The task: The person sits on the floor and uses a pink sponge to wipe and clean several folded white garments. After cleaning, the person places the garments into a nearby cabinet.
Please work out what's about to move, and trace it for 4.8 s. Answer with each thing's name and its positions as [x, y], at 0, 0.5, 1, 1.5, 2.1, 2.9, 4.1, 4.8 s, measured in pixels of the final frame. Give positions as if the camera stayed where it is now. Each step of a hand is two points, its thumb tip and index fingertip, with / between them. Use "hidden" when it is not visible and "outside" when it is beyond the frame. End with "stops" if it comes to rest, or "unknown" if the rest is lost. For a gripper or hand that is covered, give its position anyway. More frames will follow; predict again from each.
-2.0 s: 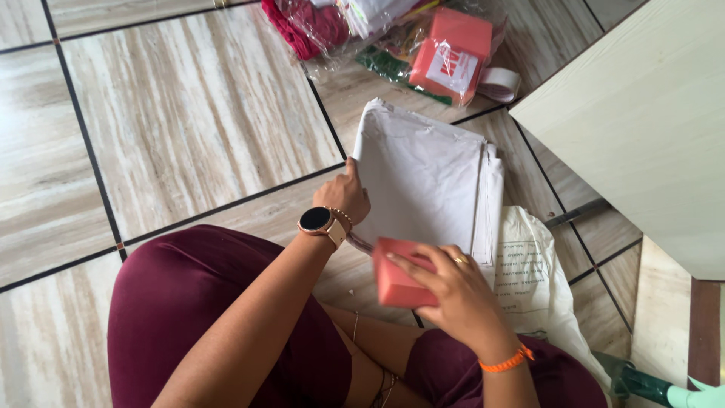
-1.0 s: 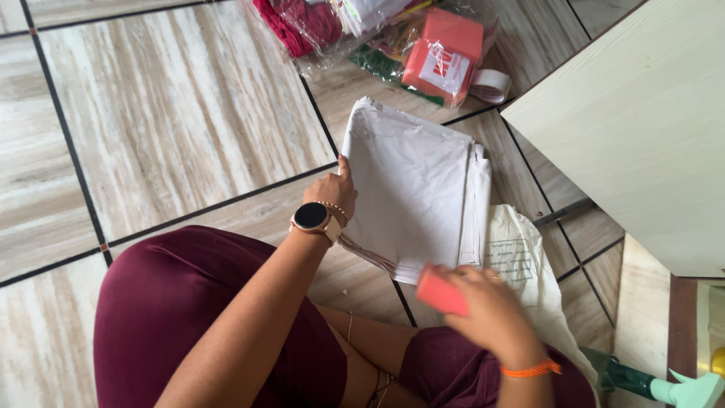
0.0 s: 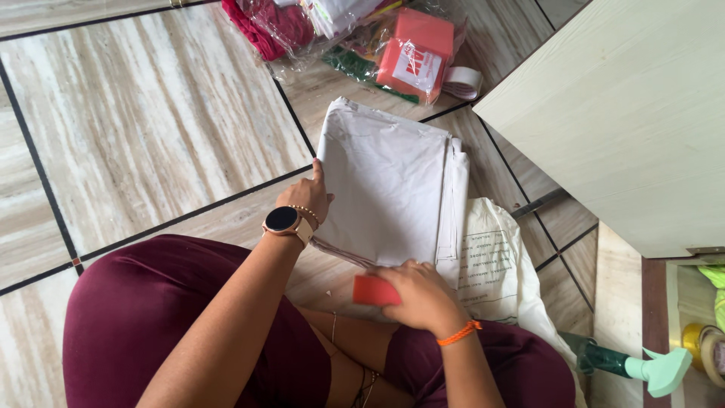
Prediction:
pink sponge: [378, 290] [430, 240] [386, 264] [396, 260] [426, 252] [463, 203] [480, 244] [550, 287]
folded white cloth: [390, 190] [390, 188] [390, 186] [389, 183] [388, 182] [405, 167] [462, 199] [514, 221]
left hand: [332, 196]/[315, 159] [333, 197]/[314, 161] [332, 197]/[314, 160] [336, 197]/[309, 176] [333, 180]/[317, 163] [361, 185]/[350, 162] [367, 245]/[404, 222] [393, 264]/[436, 272]
right hand: [390, 307]/[379, 268] [424, 241]/[437, 210] [397, 302]/[389, 257] [402, 291]/[401, 241] [420, 275]/[435, 228] [495, 204]/[472, 191] [533, 221]/[507, 189] [559, 272]/[618, 194]

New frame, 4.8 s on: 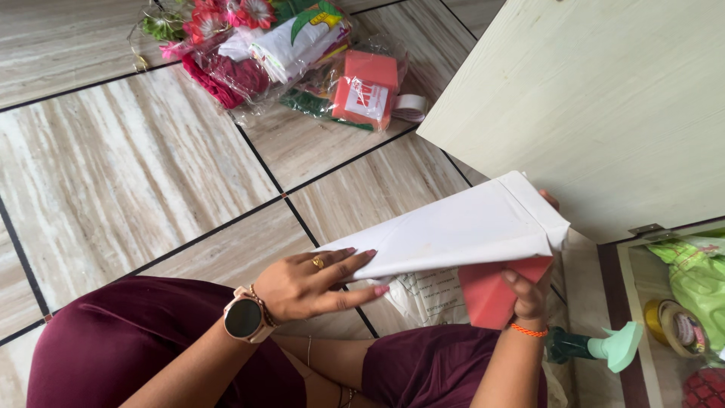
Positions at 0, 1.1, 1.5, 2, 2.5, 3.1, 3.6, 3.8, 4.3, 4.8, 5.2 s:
pink sponge: [498, 288] [371, 298] [371, 299] [395, 258] [374, 287] [354, 301] [345, 244] [424, 227] [334, 222] [290, 190] [373, 168]
folded white cloth: [453, 230] [387, 233] [344, 206] [340, 197] [336, 195] [338, 190] [338, 191] [339, 200] [328, 189] [332, 187] [325, 201]
left hand: [348, 283]/[383, 286] [308, 209]/[324, 214] [289, 192]/[296, 182] [316, 216]/[309, 194] [307, 213]/[297, 190] [308, 211]/[296, 187] [311, 214]/[297, 197] [320, 219]/[294, 209] [324, 242]/[288, 221] [328, 248]/[305, 222] [329, 250]/[296, 213]
right hand: [503, 272]/[545, 195] [366, 317]/[378, 272] [367, 317]/[377, 270] [374, 264]/[397, 213] [371, 311]/[370, 225] [352, 327]/[337, 259] [342, 276]/[342, 229] [407, 243]/[427, 209] [340, 243]/[341, 204] [306, 207]/[309, 166] [371, 185]/[377, 156]

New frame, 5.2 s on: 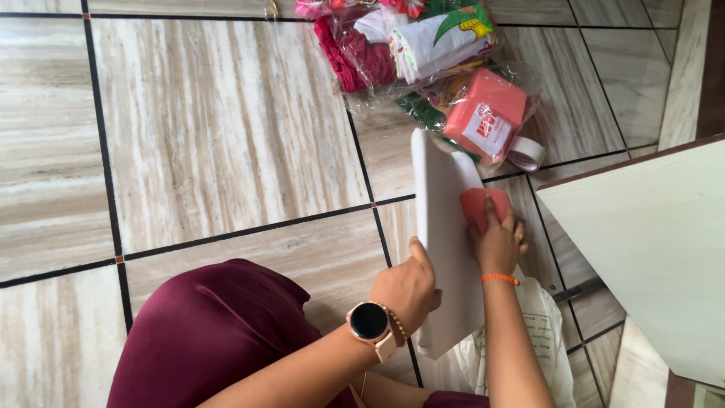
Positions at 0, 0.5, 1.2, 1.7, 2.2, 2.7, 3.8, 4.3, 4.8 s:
pink sponge: [485, 211] [421, 201] [520, 292] [484, 308] [510, 292] [516, 275] [465, 362] stops
folded white cloth: [447, 240] [468, 243] [452, 252] [466, 255] [470, 257] [465, 258] [700, 365] outside outside
left hand: [434, 294]/[409, 239] [432, 293]/[400, 241] [426, 292]/[397, 239] [420, 290]/[400, 239] [421, 286]/[393, 243] [419, 256]/[396, 242] [505, 320]/[496, 286] outside outside
right hand: [469, 222]/[488, 196] [418, 206]/[432, 172] [507, 301]/[518, 270] [467, 310]/[486, 280] [487, 295]/[509, 264] [494, 281]/[515, 256] [486, 308]/[471, 277] outside/[594, 360] outside

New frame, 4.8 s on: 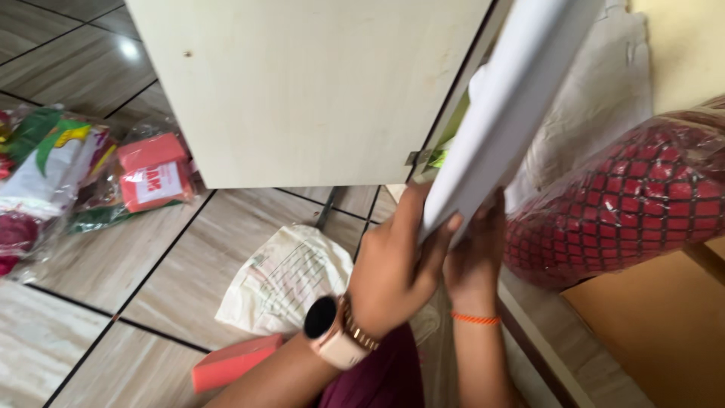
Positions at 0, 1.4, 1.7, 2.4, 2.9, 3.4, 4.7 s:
pink sponge: [236, 363] hidden hidden hidden hidden hidden [211, 330]
folded white cloth: [510, 113] [602, 95] [621, 95] [601, 90] [600, 88] [604, 86] hidden
left hand: [451, 223]/[437, 185] [547, 101]/[539, 74] [587, 119]/[558, 104] [537, 151]/[518, 146] [532, 147]/[510, 159] [484, 198]/[484, 191] [213, 364]/[195, 314]
right hand: [483, 209]/[489, 184] [516, 131]/[544, 109] [543, 142]/[585, 116] [540, 178]/[573, 143] [525, 185]/[570, 139] [510, 204]/[538, 173] [230, 343]/[231, 294]

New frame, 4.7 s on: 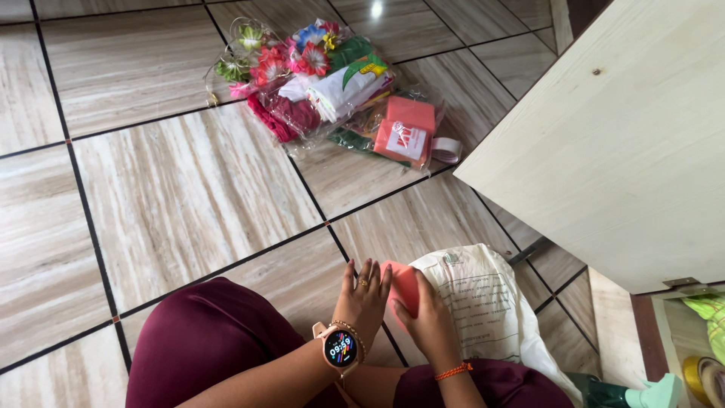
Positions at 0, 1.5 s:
pink sponge: [401, 288] [346, 325]
white printed plastic bag: [485, 306] [424, 287]
left hand: [372, 311]/[386, 266] [362, 353]/[373, 322]

